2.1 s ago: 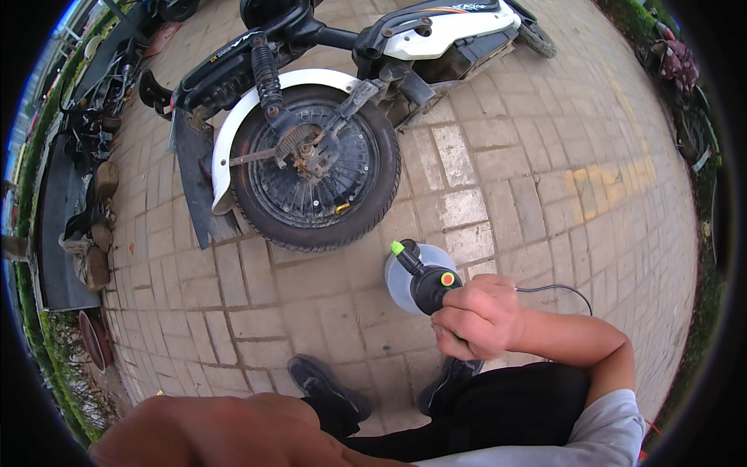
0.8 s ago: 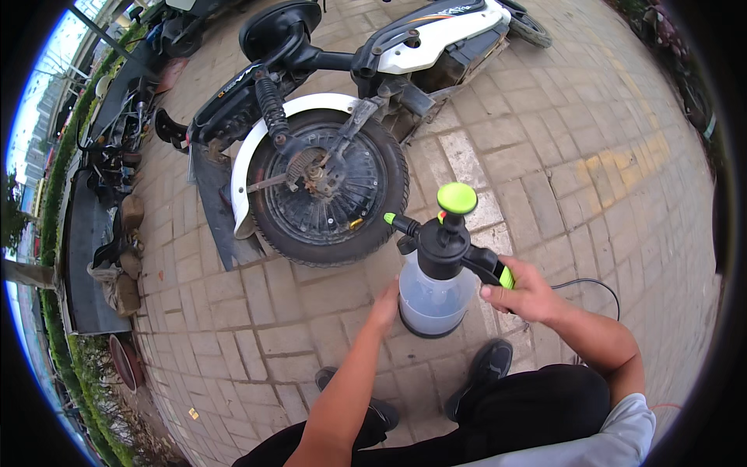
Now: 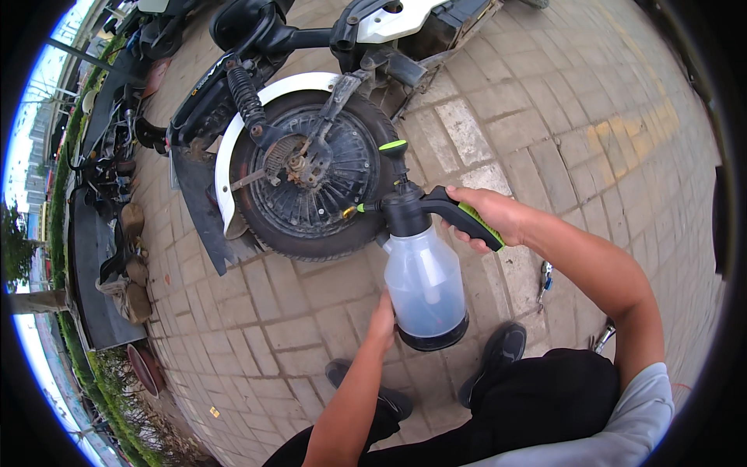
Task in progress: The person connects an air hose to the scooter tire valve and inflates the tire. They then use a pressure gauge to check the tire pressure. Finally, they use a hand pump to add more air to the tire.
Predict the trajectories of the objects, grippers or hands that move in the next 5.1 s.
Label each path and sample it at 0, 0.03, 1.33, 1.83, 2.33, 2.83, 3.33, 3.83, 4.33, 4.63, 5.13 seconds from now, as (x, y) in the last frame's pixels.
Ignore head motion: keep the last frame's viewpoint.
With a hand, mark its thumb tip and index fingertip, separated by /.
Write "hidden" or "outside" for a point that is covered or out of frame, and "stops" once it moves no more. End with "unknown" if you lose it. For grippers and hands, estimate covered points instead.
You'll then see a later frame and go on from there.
translucent pump sprayer bottle: (420, 263) (421, 264) (427, 277) (416, 276) stops
left hand: (385, 287)/(400, 289) (384, 287)/(399, 290) (380, 290)/(388, 298) (372, 282)/(381, 292) (346, 289)/(328, 272) (295, 247)/(303, 247) (316, 250)/(324, 252) (311, 248)/(324, 246) (293, 252)/(307, 250) (307, 255)/(321, 251) (290, 251)/(302, 249)
right hand: (451, 186)/(450, 227) (450, 187)/(449, 227) (477, 214)/(462, 260) (463, 226)/(453, 262) (467, 227)/(453, 268) (470, 233)/(456, 269) (465, 229)/(451, 268) (467, 231)/(454, 266) stops

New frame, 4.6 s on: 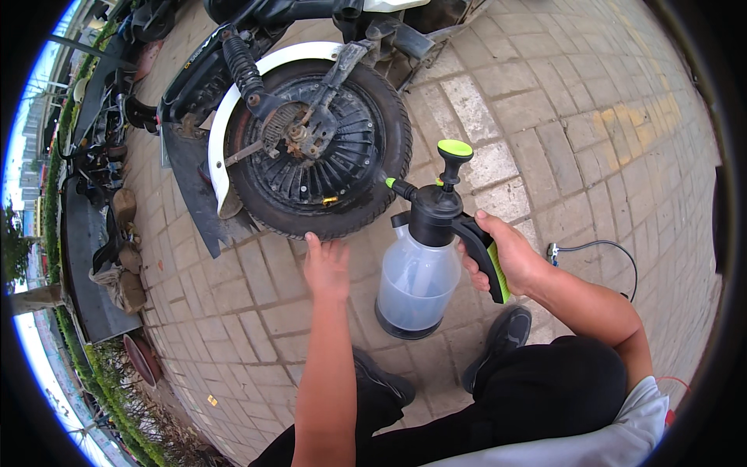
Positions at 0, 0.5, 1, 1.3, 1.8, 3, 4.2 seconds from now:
left hand: (306, 234)/(320, 230) (288, 230)/(300, 229) (307, 234)/(320, 232) (306, 234)/(319, 230) (294, 230)/(305, 231) (275, 225)/(285, 225) (294, 230)/(302, 230)

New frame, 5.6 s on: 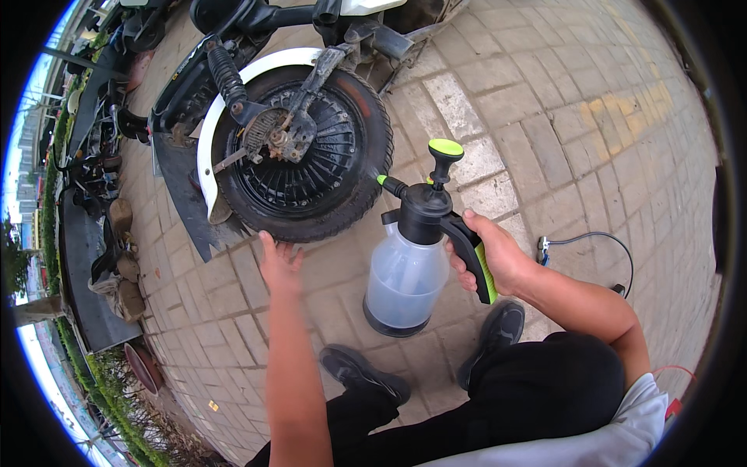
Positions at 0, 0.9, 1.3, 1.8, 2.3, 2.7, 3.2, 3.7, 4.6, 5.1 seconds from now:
left hand: (264, 231)/(279, 233) (261, 230)/(273, 232) (302, 233)/(315, 233) (271, 230)/(284, 233) (291, 233)/(302, 240) (284, 231)/(296, 235) (291, 236)/(305, 237) (263, 229)/(273, 232) (263, 229)/(273, 233) (294, 232)/(305, 236)

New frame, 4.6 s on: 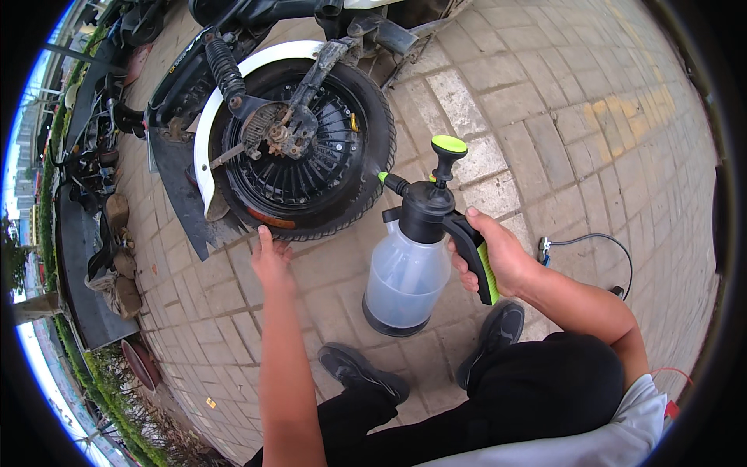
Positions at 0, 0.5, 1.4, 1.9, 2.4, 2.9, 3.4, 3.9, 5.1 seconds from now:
translucent pump sprayer bottle: (414, 255) (415, 256) (425, 259) (428, 263) (429, 260) stops
left hand: (261, 226)/(271, 230) (292, 230)/(304, 233) (325, 257)/(315, 246) (333, 273)/(323, 279) (312, 240)/(263, 235) (327, 231)/(269, 231) unknown
right hand: (470, 209)/(454, 247) (471, 211)/(458, 247) (478, 234)/(473, 259) (500, 222)/(482, 260) (502, 224)/(482, 258) (507, 221)/(486, 252) (506, 218)/(486, 253) (506, 217)/(487, 251) (497, 220)/(482, 255)

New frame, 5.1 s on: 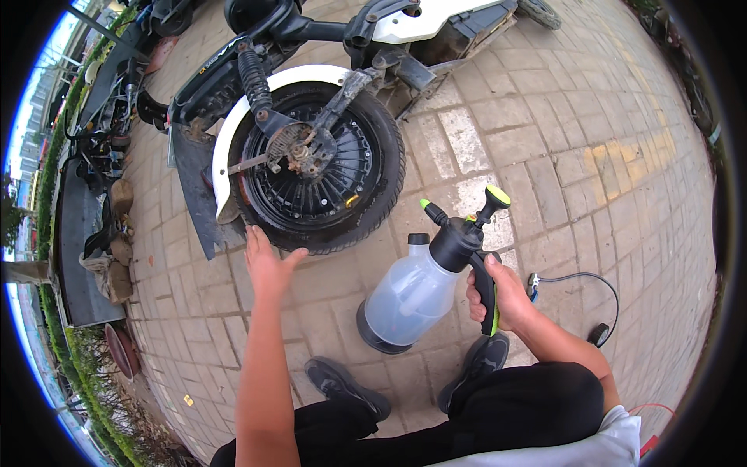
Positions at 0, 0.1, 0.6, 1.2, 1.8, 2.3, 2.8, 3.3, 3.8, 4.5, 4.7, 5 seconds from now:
translucent pump sprayer bottle: (426, 279) (426, 279) (426, 277) (424, 279) (424, 280) (425, 278) (436, 276) (444, 278) (448, 276) (435, 290) (431, 302) (442, 313)
left hand: (304, 251)/(255, 228) (314, 253)/(261, 234) (309, 254)/(255, 229) (332, 255)/(274, 245) (327, 256)/(271, 244) (301, 255)/(251, 231) (302, 257)/(254, 235) (312, 255)/(262, 243) (287, 253)/(243, 231) (279, 266)/(248, 235) (281, 263)/(251, 244) (280, 255)/(253, 237)
right hand: (490, 253)/(473, 284) (489, 253)/(473, 285) (490, 250)/(474, 282) (489, 252)/(472, 283) (488, 253)/(472, 284) (486, 254)/(471, 284) (482, 256)/(468, 286) (474, 257)/(467, 288) (483, 255)/(469, 286) (458, 312)/(459, 316) (449, 330)/(452, 331) (455, 348)/(461, 349)

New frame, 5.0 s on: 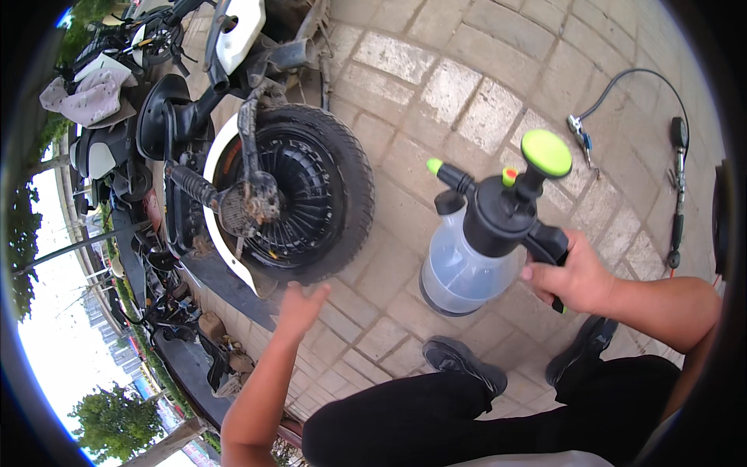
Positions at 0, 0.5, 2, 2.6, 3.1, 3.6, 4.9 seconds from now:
translucent pump sprayer bottle: (481, 245) (500, 269) (427, 337) (439, 348) (446, 349) (444, 350) (439, 348)
left hand: (327, 286)/(302, 286) (404, 297)/(422, 302) (422, 338)/(413, 298) (326, 396)/(321, 405) (270, 412)/(279, 415) (300, 408)/(300, 417) (350, 375)/(329, 393)
right hand: (520, 277)/(531, 271) (530, 293)/(537, 294) (414, 369)/(419, 356) (410, 404)/(421, 384) (409, 401)/(418, 380) stops

